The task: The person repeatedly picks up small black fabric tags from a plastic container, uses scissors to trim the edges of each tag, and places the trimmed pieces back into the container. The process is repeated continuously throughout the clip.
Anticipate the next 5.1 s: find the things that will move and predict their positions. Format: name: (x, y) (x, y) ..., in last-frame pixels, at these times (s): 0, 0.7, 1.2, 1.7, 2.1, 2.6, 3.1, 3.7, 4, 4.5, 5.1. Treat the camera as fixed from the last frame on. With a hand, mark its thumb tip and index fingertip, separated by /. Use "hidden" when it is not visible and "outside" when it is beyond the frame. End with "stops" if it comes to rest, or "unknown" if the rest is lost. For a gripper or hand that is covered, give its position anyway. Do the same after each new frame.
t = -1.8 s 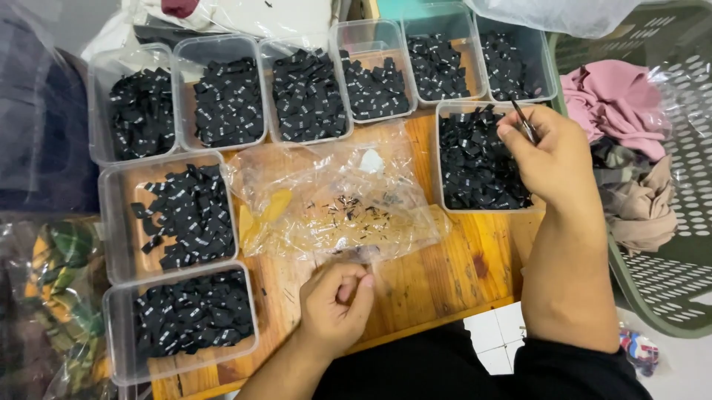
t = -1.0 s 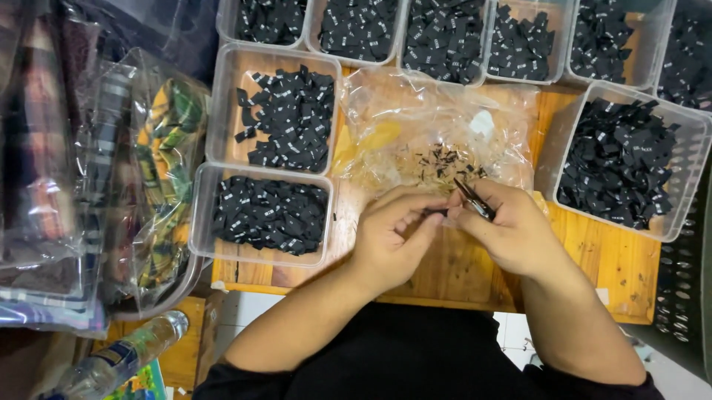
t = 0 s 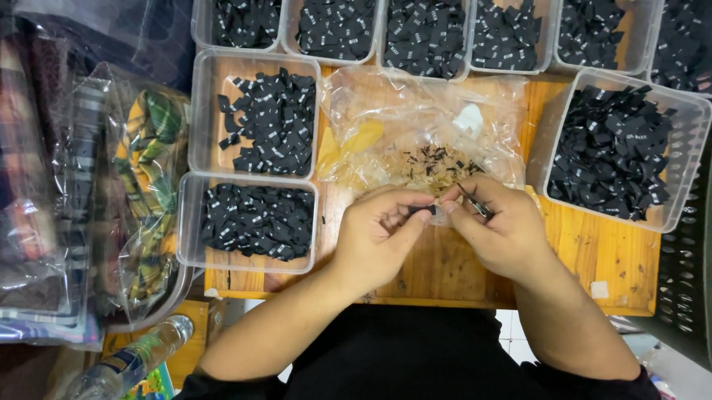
small black thread snips: (476, 203) (483, 204) (480, 198) (475, 199) (449, 199) (438, 200) stops
small black fabric tag: (425, 209) (436, 198) (440, 201) (417, 193) (409, 191) (416, 192) (420, 197) (420, 196) stops
left hand: (424, 209)/(431, 196) (430, 198)/(435, 175) (431, 198)/(442, 190) (425, 193)/(427, 178) (416, 190)/(419, 181) (416, 192)/(421, 186) stops
right hand: (446, 202)/(443, 199) (453, 195)/(448, 190) (453, 188)/(448, 188) (453, 191)/(445, 185) (463, 201)/(439, 218) (443, 211)/(430, 216) (438, 204)/(429, 210) (439, 204)/(430, 212) (437, 203)/(430, 213) (438, 204)/(435, 216) (444, 204)/(434, 219)

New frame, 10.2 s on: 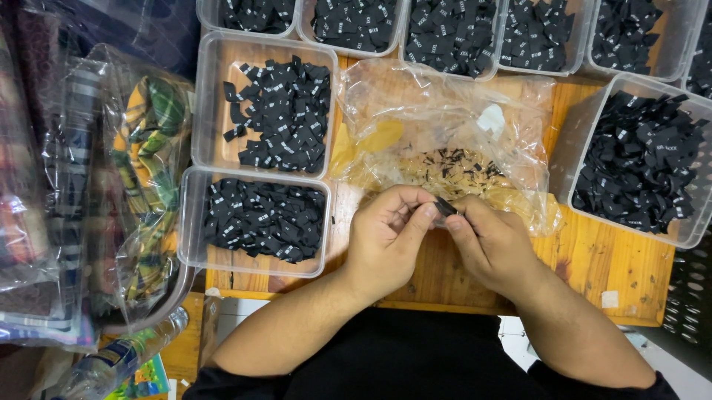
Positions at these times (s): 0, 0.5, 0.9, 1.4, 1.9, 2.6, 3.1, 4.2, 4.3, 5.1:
small black thread snips: (447, 208) (446, 208) (453, 203) (483, 208) (467, 198) (463, 207) (471, 200) (501, 209) (513, 207) (428, 231)
small black fabric tag: (435, 203) (435, 204) (438, 204) (439, 207) (436, 199) (436, 210) (442, 198) (440, 222) (434, 227) hidden
left hand: (430, 203)/(438, 203) (430, 203)/(437, 203) (429, 203)/(436, 197) (434, 209)/(444, 194) (426, 202)/(428, 198) (436, 215)/(437, 183) (442, 211)/(437, 181) (433, 229)/(433, 210) (429, 240)/(427, 216) (349, 312)/(347, 296)
right hand: (453, 215)/(450, 223) (452, 216)/(449, 222) (458, 210)/(450, 216) (459, 209)/(457, 194) (457, 208)/(471, 179) (445, 212)/(444, 200) (454, 203)/(446, 202) (470, 212)/(473, 200) (485, 209)/(489, 190) (414, 233)/(406, 215)

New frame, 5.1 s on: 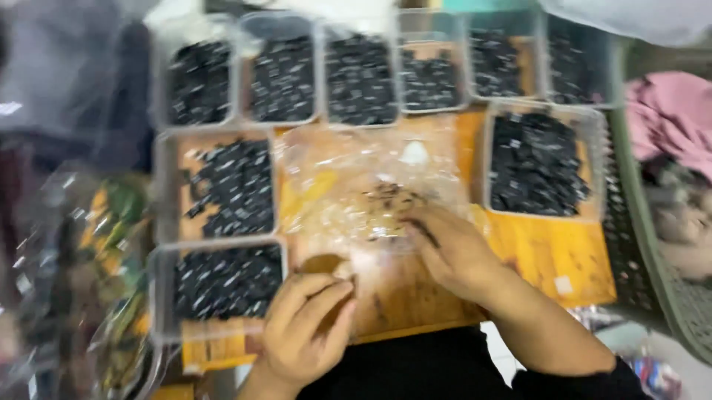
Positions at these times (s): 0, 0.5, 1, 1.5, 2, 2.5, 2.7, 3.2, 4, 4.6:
small black thread snips: (423, 231) (426, 227) (415, 222) (568, 213) (553, 190) (561, 186) (562, 191) (487, 245) (462, 215) (467, 210)
small black fabric tag: hidden hidden hidden hidden hidden hidden hidden (448, 200) (420, 197) (428, 204)
left hand: (351, 302)/(348, 287) (400, 246)/(398, 214) (397, 246)/(399, 211) (387, 241)/(382, 208) (374, 247)/(376, 219) (382, 236)/(381, 211) (382, 232)/(383, 210) (443, 215)/(449, 196) (418, 197)/(420, 194) (425, 203)/(424, 184)
right hand: (410, 233)/(401, 219) (411, 225)/(412, 196) (404, 223)/(394, 191) (538, 197)/(530, 181) (542, 193)/(536, 174) (543, 188)/(539, 174) (546, 190)/(537, 175) (464, 215)/(459, 200) (443, 221)/(440, 186) (434, 207)/(434, 200)

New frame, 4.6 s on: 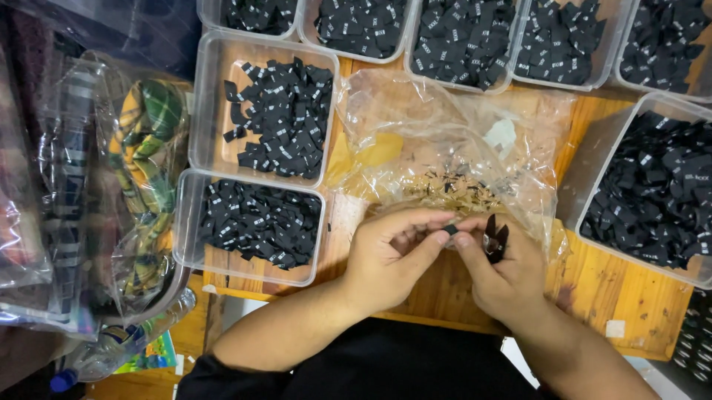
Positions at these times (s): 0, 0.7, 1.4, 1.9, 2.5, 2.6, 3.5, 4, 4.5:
small black thread snips: (494, 241) (509, 235) (488, 229) (459, 225) (460, 232) stops
small black fabric tag: (449, 230) (454, 233) (440, 222) stops
left hand: (446, 232)/(450, 210) (431, 227)/(449, 213) (441, 224)/(446, 213) stops
right hand: (456, 230)/(457, 222) (474, 221)/(473, 220) (483, 236)/(454, 223) (465, 235)/(460, 216) (459, 237)/(458, 221) (457, 237)/(457, 222) stops

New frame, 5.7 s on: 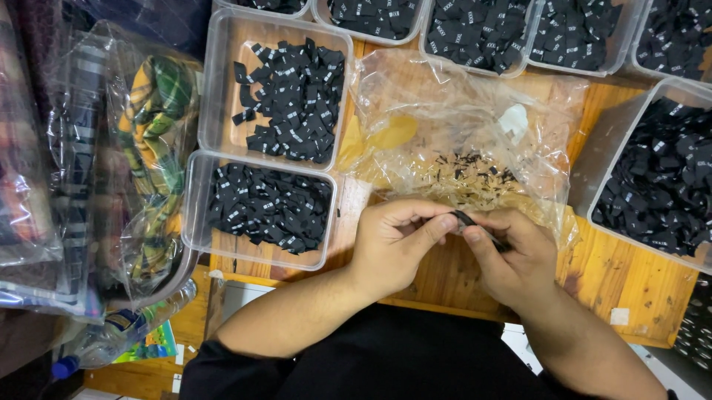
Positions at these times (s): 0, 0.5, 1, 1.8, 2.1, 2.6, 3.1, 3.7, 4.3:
small black thread snips: (472, 224) (502, 228) (507, 231) (487, 226) (502, 230) (499, 237) (543, 273) outside outside
small black fabric tag: (452, 214) (461, 214) (466, 214) (456, 211) (464, 221) (459, 217) (504, 239) hidden hidden
left hand: (450, 218)/(455, 210) (459, 222)/(469, 194) (464, 231)/(467, 228) (456, 225)/(454, 203) (454, 224)/(462, 216) (450, 224)/(470, 235) (438, 218)/(441, 199) (418, 214)/(426, 189) (433, 203)/(444, 190)
right hand: (467, 224)/(466, 214) (473, 213)/(474, 197) (477, 220)/(485, 214) (485, 237)/(483, 213) (480, 226)/(477, 213) (463, 239)/(465, 236) (504, 257)/(510, 268) outside outside

